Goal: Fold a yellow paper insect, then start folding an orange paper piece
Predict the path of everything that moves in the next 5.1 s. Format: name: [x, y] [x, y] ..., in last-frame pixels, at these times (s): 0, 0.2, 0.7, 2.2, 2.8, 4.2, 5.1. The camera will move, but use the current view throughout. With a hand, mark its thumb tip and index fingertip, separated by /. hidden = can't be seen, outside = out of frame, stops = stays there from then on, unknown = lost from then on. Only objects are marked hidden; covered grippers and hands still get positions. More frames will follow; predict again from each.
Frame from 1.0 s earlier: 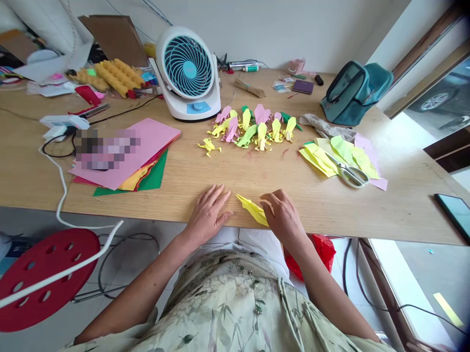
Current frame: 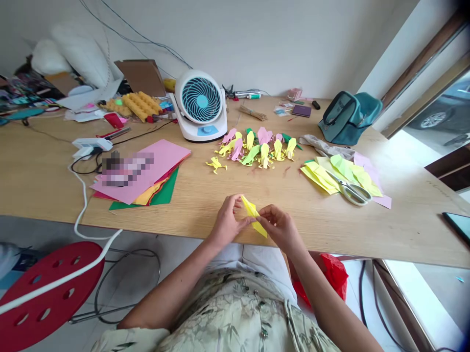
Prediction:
yellow origami insect: [253, 214] [254, 191] [250, 177] [243, 172] stops
left hand: [256, 216]/[245, 198] [261, 191]/[251, 191] [256, 175]/[247, 181] [248, 166]/[238, 174] stops
right hand: [255, 217]/[257, 217] [257, 191]/[261, 193] [251, 176]/[256, 177] [248, 185]/[251, 188] [247, 184]/[254, 180] [246, 186]/[253, 192] [248, 183]/[254, 194]

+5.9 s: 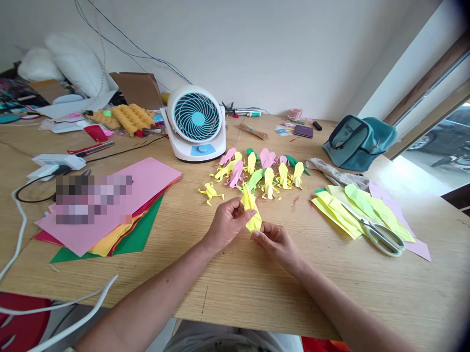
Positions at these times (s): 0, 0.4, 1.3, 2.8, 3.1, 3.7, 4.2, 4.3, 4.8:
yellow origami insect: [250, 209] [251, 210] [248, 209] [260, 225] stops
left hand: [257, 213]/[243, 217] [259, 214]/[245, 218] [254, 207]/[242, 214] [266, 228]/[252, 232] [265, 228]/[250, 230] [263, 230]/[256, 234] [262, 230]/[254, 238] [265, 230]/[261, 236] [268, 228]/[263, 234]
right hand: [252, 232]/[259, 242] [253, 231]/[258, 243] [257, 234]/[271, 246] [265, 220]/[265, 220] [264, 222]/[268, 217] [264, 225]/[269, 223] [270, 219]/[274, 225] [270, 219]/[273, 225] [272, 215]/[278, 228]

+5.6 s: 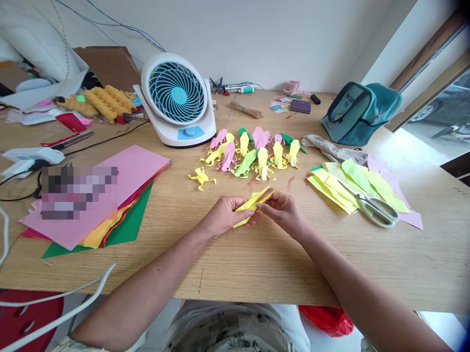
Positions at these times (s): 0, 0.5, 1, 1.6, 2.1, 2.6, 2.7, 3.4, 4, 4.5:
left hand: [262, 213]/[259, 214] [260, 214]/[258, 215] [258, 215]/[257, 217] [256, 206]/[252, 210] [255, 206]/[251, 211] [254, 204]/[250, 211] [256, 206]/[250, 211] stops
right hand: [256, 206]/[260, 206] [259, 210]/[260, 211] [260, 215]/[257, 216] [263, 204]/[264, 206] [257, 205]/[257, 211] [254, 207]/[255, 210] [255, 206]/[256, 210] [257, 206]/[259, 210] stops

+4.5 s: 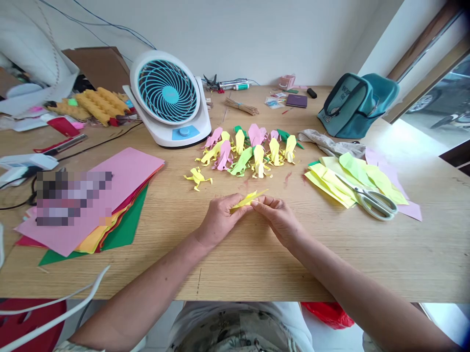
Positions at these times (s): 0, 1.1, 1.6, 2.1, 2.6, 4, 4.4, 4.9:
left hand: [251, 206]/[244, 212] [254, 207]/[243, 217] [251, 205]/[249, 213] [247, 201]/[239, 208] [248, 199]/[243, 204] [254, 210]/[248, 212] [253, 208]/[247, 209] [249, 201]/[238, 199]
right hand: [253, 203]/[253, 208] [248, 204]/[255, 206] [253, 200]/[253, 207] [255, 196]/[255, 201] [261, 192]/[268, 205] [253, 202]/[259, 208] [253, 206]/[265, 209] [257, 200]/[253, 199]

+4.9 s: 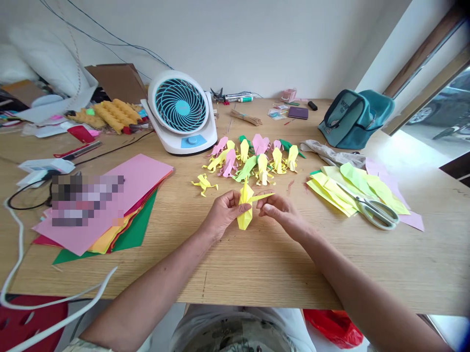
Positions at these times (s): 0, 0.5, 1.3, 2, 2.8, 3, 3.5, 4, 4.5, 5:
yellow origami insect: [245, 204] [252, 209] [257, 209] [257, 208] [258, 206] stops
left hand: [255, 207]/[244, 204] [261, 216]/[250, 214] [252, 206]/[247, 189] [251, 209]/[253, 205] [251, 210]/[254, 209] [250, 209]/[252, 211] [249, 212]/[254, 213] [246, 212]/[256, 216] [258, 212]/[247, 214] [253, 208]/[245, 215]
right hand: [262, 206]/[258, 205] [254, 215]/[249, 219] [253, 212]/[257, 213] [252, 214]/[257, 217] [253, 212]/[260, 218] [253, 210]/[259, 217] [257, 210]/[259, 216] stops

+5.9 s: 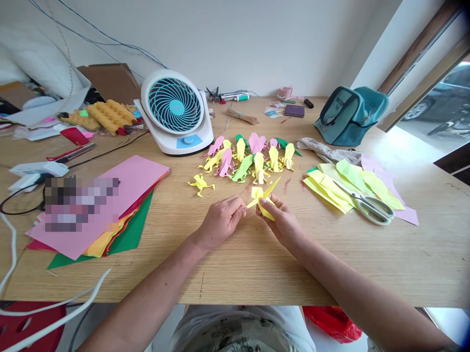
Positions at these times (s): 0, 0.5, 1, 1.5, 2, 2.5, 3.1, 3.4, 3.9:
yellow origami insect: [262, 198] [256, 217] [245, 206] [249, 209] [245, 212] [241, 211] [236, 210] stops
left hand: [246, 207]/[241, 218] [256, 216]/[264, 207] [248, 205]/[240, 203] [254, 210]/[255, 207] [254, 210]/[250, 215] [252, 208]/[247, 209] stops
right hand: [261, 199]/[261, 204] [258, 216]/[256, 224] [258, 203]/[248, 211] [252, 205]/[258, 212] [250, 208]/[255, 212] [254, 202]/[257, 209] [251, 207]/[254, 212] [257, 204]/[252, 201] [261, 214]/[249, 214]

